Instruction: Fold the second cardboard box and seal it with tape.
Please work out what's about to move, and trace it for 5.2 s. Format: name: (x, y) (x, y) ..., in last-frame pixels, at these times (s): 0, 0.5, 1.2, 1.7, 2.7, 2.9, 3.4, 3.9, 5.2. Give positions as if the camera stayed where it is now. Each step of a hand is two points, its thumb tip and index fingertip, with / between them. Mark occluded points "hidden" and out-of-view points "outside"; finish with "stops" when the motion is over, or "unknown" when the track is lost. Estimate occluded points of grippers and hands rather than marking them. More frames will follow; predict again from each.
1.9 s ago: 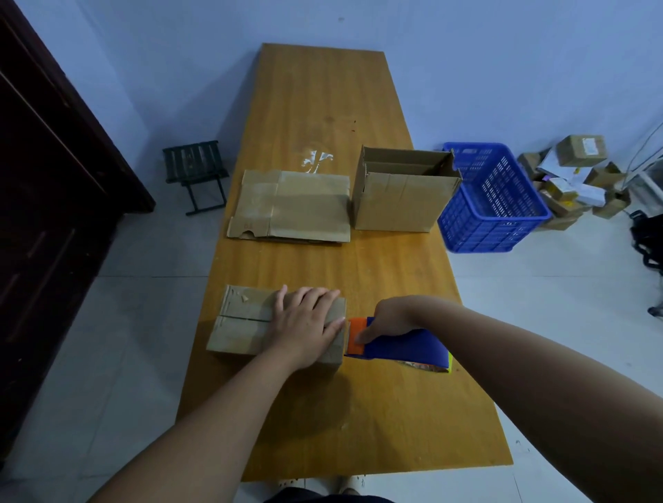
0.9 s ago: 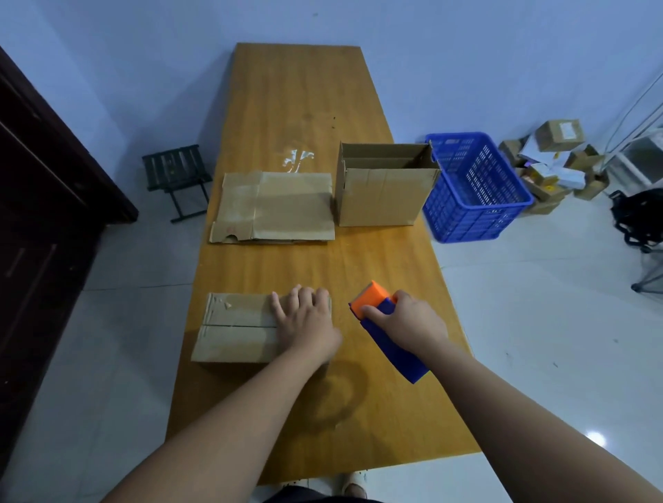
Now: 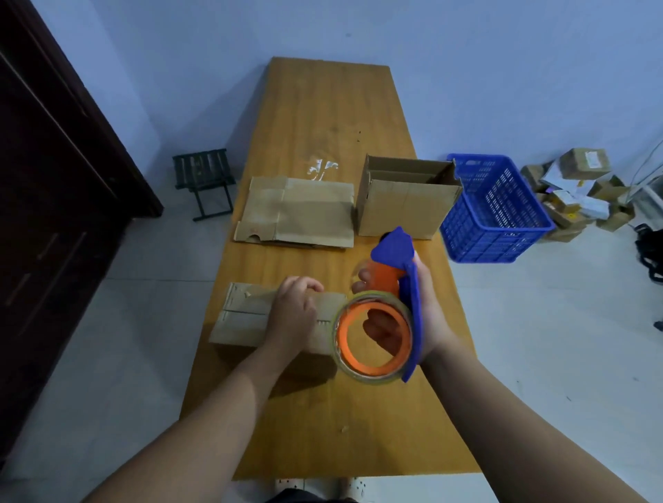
small closed cardboard box: (280, 324) (279, 331) (315, 317) (304, 276) stops
blue and orange tape dispenser: (385, 307) (358, 306) (337, 327) (344, 318) (331, 325) (325, 325) (305, 330) (339, 342) (326, 282)
left hand: (312, 292)/(324, 288) (272, 351)/(280, 293) (301, 331)/(278, 291) (311, 303)/(316, 300) (293, 329)/(300, 306) (254, 307)/(275, 301) (265, 314)/(267, 309) (262, 339)/(226, 312) (256, 283)/(225, 268)
right hand: (401, 251)/(359, 275) (370, 252)/(335, 279) (340, 282)/(318, 306) (339, 281)/(329, 301) (306, 296)/(317, 308) (300, 313)/(310, 305) (306, 367)/(297, 293) (328, 366)/(348, 315) (313, 301)/(339, 262)

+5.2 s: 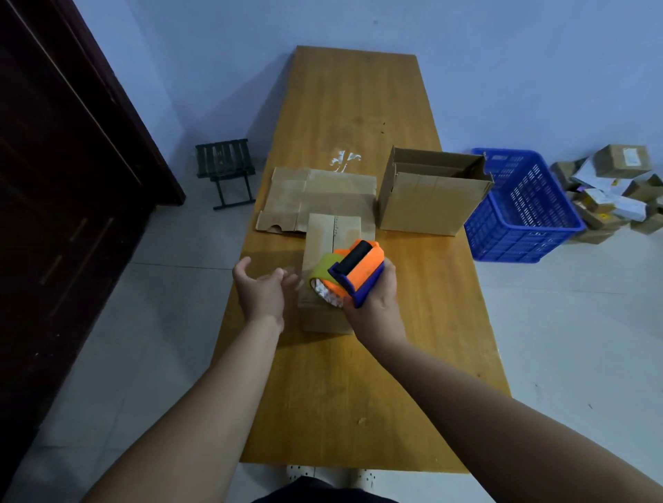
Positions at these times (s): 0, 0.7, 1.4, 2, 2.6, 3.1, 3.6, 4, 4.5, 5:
blue and orange tape dispenser: (350, 275) (358, 268) (350, 280) (354, 289) (354, 284) (346, 281) (345, 280) (345, 280) (345, 285) (350, 280)
left hand: (280, 272)/(249, 256) (289, 294)/(253, 280) (281, 289)/(238, 276) (290, 292)/(255, 276) (289, 291)/(260, 276) (290, 294)/(259, 278) (279, 309)/(268, 282) (328, 330)/(300, 271) (327, 327)/(314, 273) (320, 340)/(313, 277)
right hand: (336, 293)/(364, 255) (355, 289)/(372, 258) (352, 299)/(365, 275) (349, 304)/(359, 281) (345, 314)/(357, 281) (340, 305)/(354, 280) (342, 306)/(356, 281) (342, 307)/(358, 281) (343, 310)/(358, 285) (357, 305)/(364, 272)

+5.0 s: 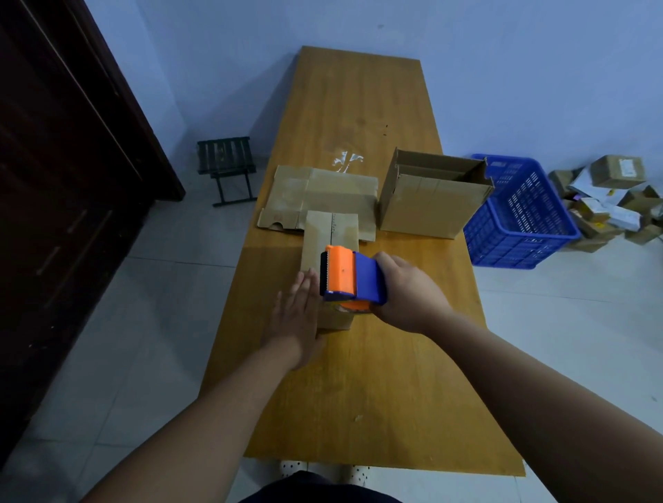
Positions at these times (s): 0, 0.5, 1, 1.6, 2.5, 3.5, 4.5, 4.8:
blue and orange tape dispenser: (351, 278) (381, 282) (412, 292) (405, 303) (413, 294) (401, 303) (413, 308) (407, 303)
left hand: (319, 337)/(314, 274) (310, 334)/(316, 268) (311, 334)/(317, 270) (338, 335)/(334, 277) (370, 280)/(368, 248) (371, 280)/(365, 245) stops
right hand: (358, 302)/(366, 270) (387, 304)/(392, 278) (414, 313)/(419, 289) (412, 316)/(414, 291) (422, 308)/(418, 280) (416, 316)/(416, 293) (428, 325)/(428, 296) (428, 317)/(419, 284)

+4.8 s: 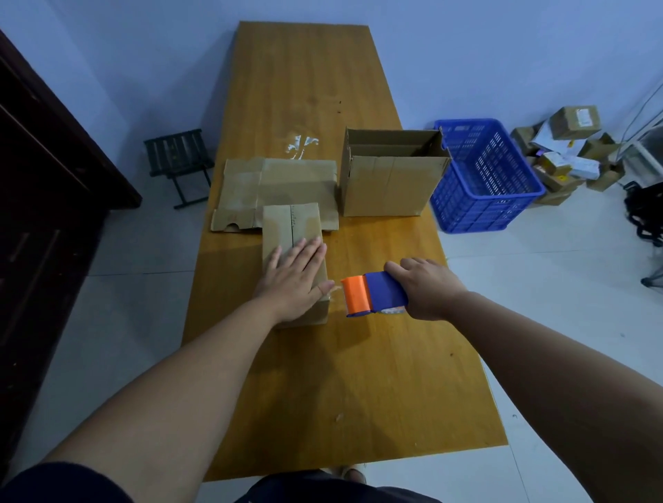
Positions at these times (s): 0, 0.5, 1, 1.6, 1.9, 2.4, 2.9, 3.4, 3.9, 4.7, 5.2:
blue and orange tape dispenser: (375, 294) (385, 291) (380, 292) (375, 294) (378, 295) (376, 284) (376, 297) (410, 296) (402, 293) (404, 288) (389, 312)
left hand: (332, 278)/(323, 238) (330, 276)/(322, 238) (330, 275)/(322, 238) (339, 284)/(324, 238) (340, 284)/(323, 238) (338, 284)/(323, 237) (342, 287)/(324, 238) (337, 283)/(326, 235) (330, 253)/(330, 238) (324, 259)/(333, 239) (284, 240)/(294, 230)
right hand: (398, 304)/(385, 272) (399, 310)/(394, 279) (405, 302)/(395, 273) (351, 287)/(369, 270) (341, 298)/(368, 294) (345, 301)/(363, 289) (351, 297)/(366, 284) (376, 299)/(394, 274) (368, 295)/(380, 276) (354, 298)/(364, 270) (318, 286)/(306, 272)

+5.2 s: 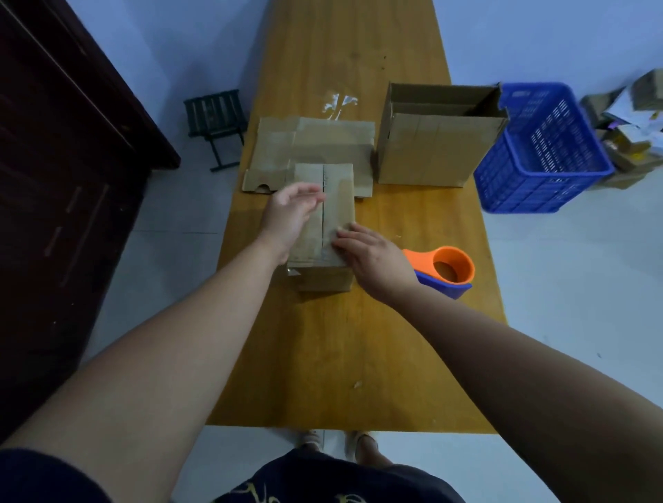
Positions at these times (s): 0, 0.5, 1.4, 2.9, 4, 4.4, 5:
left hand: (314, 200)/(324, 190) (304, 272)/(305, 274) (299, 272)/(307, 267) (351, 292)/(362, 299) (285, 260)/(293, 239) (288, 263)/(295, 237) (296, 269)/(294, 247)
right hand: (345, 252)/(334, 236) (342, 248)/(328, 231) (346, 251)/(328, 233) (373, 253)/(331, 231) (356, 261)/(328, 234) (350, 265)/(330, 234) (347, 271)/(338, 240)

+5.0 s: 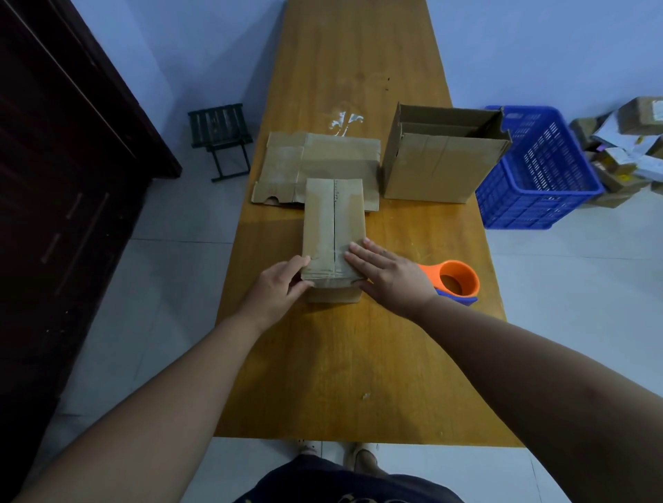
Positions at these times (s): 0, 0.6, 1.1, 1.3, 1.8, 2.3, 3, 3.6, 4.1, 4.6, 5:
small closed cardboard box: (334, 238) (334, 237) (334, 238) (335, 238) (334, 236) (334, 236) (327, 244) (302, 274) (306, 292) (332, 275) (334, 266)
left hand: (309, 280)/(307, 259) (315, 291)/(307, 259) (333, 270)/(343, 244) (328, 275)/(340, 247) (324, 281)/(332, 243) (317, 277)/(334, 241) (330, 282)/(335, 250) (341, 295)/(331, 255) (304, 290)/(292, 247) (300, 298)/(291, 267) (319, 312)/(317, 274)
right hand: (358, 283)/(350, 253) (350, 295)/(347, 248) (348, 273)/(344, 246) (351, 277)/(344, 245) (357, 284)/(349, 252) (355, 285)/(349, 254) (357, 280)/(344, 251) (340, 284)/(341, 263) (355, 285)/(340, 261) (330, 295)/(368, 261) (341, 294)/(355, 255)

